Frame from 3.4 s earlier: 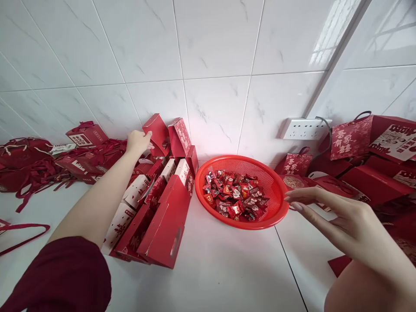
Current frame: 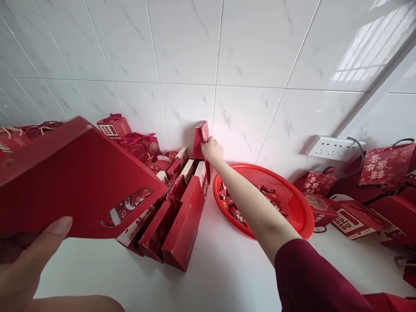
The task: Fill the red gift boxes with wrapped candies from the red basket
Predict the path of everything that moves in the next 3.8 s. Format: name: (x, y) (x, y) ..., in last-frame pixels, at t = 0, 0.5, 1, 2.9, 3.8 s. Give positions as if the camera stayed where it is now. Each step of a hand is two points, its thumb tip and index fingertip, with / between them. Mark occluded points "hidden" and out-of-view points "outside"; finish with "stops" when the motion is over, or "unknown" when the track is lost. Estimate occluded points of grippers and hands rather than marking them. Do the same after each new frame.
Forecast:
plain red gift box with cut-out window: hidden hidden (119, 176) (233, 229) (242, 274)
red floral gift box with gold characters: (201, 140) (207, 131) (203, 138) stops
right hand: (201, 143)/(206, 141) (219, 132)/(215, 133) (220, 137)/(218, 137) (282, 281)/(275, 203) (284, 311)/(252, 251)

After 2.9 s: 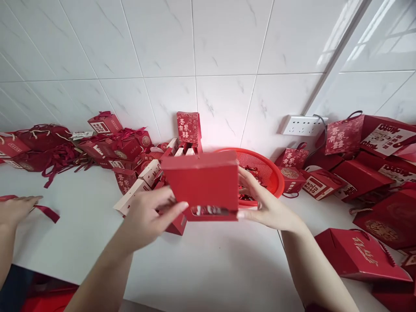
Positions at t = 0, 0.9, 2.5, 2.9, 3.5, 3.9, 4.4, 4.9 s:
plain red gift box with cut-out window: (203, 186) (213, 218) (217, 245) (132, 116) (164, 126) (168, 126) (175, 128) (171, 117)
left hand: (183, 206)/(174, 213) (187, 213)/(190, 195) (203, 252)/(214, 243) (98, 116)/(108, 133) (156, 117)/(157, 124) (164, 118)/(164, 125) (170, 118)/(168, 126) (163, 108)/(161, 117)
right hand: (236, 215)/(234, 166) (242, 238)/(223, 205) (229, 237)/(218, 236) (238, 172)/(233, 170) (192, 136)/(200, 127) (194, 137)/(198, 129) (193, 134)/(202, 130) (194, 131)/(196, 135)

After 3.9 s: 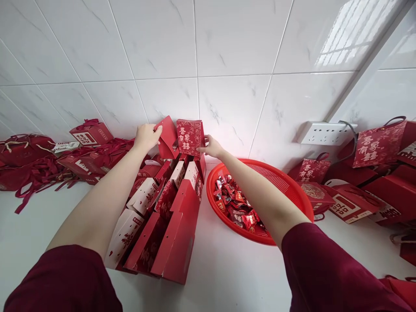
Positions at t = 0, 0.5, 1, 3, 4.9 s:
plain red gift box with cut-out window: (166, 138) (175, 139) (170, 127) hidden (182, 147)
red floral gift box with gold characters: (190, 138) (197, 132) (198, 141) (192, 127) (192, 127)
left hand: (162, 127)/(161, 136) (168, 128)/(167, 136) (159, 116)/(158, 127) unknown
right hand: (197, 149)/(202, 139) (197, 146)/(207, 141) (197, 142)/(200, 147) (361, 226)/(352, 230) (327, 194)/(332, 192)

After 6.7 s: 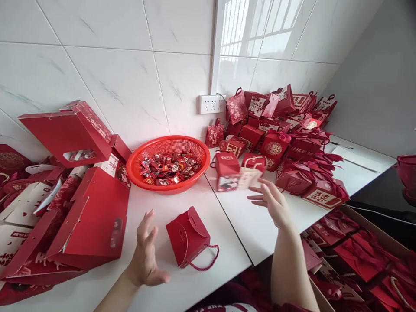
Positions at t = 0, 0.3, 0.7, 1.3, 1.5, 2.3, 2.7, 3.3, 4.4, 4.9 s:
small red box with gold emblem and red cord handle: (188, 237) (188, 237) (187, 230) (178, 224) (167, 220) (160, 220) (162, 224) (164, 220) (170, 222) (170, 222)
red gift box with cartoon print and cream top: (231, 172) (217, 169) stops
left hand: (167, 274)/(156, 228) (181, 267)/(179, 231) (176, 250)/(181, 225) (171, 240)/(180, 225) (169, 233)/(169, 218) (162, 230)/(157, 206) (165, 235)/(165, 215) (165, 231)/(163, 236) (166, 238)/(167, 234) (168, 238)/(165, 239)
right hand: (263, 184)/(257, 179) (285, 164)/(295, 160) (230, 151)/(236, 149) (180, 215)/(180, 222) (176, 221)/(169, 221) (161, 257)/(160, 258) (176, 235)/(176, 233) (174, 226)/(178, 231) (179, 213)/(190, 214) (183, 212)/(196, 216)

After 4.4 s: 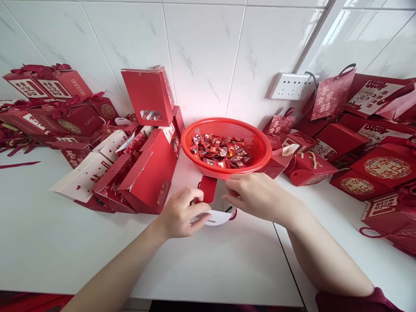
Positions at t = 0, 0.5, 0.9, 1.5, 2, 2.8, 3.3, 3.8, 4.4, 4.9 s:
small red box with gold emblem and red cord handle: (216, 199) (213, 199) (215, 198) (214, 202) (214, 202) (219, 219) (221, 209) (215, 206) (213, 193) (215, 195)
left hand: (208, 213)/(210, 210) (210, 214)/(206, 213) (212, 210)/(203, 180) (210, 209)/(197, 205) (209, 219)/(194, 212) (216, 243)/(197, 223) (221, 229)/(210, 203) (212, 223)/(209, 184) (213, 210)/(204, 176) (214, 212)/(206, 177)
right hand: (228, 194)/(242, 200) (229, 195)/(242, 204) (231, 193)/(240, 200) (226, 197)/(244, 210) (227, 205)/(236, 221) (226, 198)/(224, 195) (225, 184)/(225, 192) (219, 183)/(216, 187) (223, 171)/(219, 166) (217, 170)/(208, 155)

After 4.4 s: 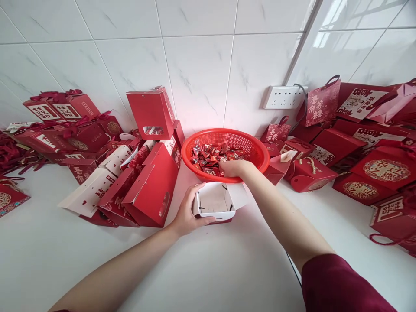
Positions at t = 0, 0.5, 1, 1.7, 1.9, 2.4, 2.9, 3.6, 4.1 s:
red and gold wrapped candy: hidden hidden hidden hidden hidden (223, 169) (207, 209) stops
right hand: (224, 181)/(220, 175) (218, 180)/(209, 165) (224, 171)/(226, 170) (222, 179)/(227, 182) (221, 180)/(220, 175) (223, 172)/(212, 157) (231, 170)/(228, 174) (225, 181)/(224, 182) (225, 182)/(223, 186)

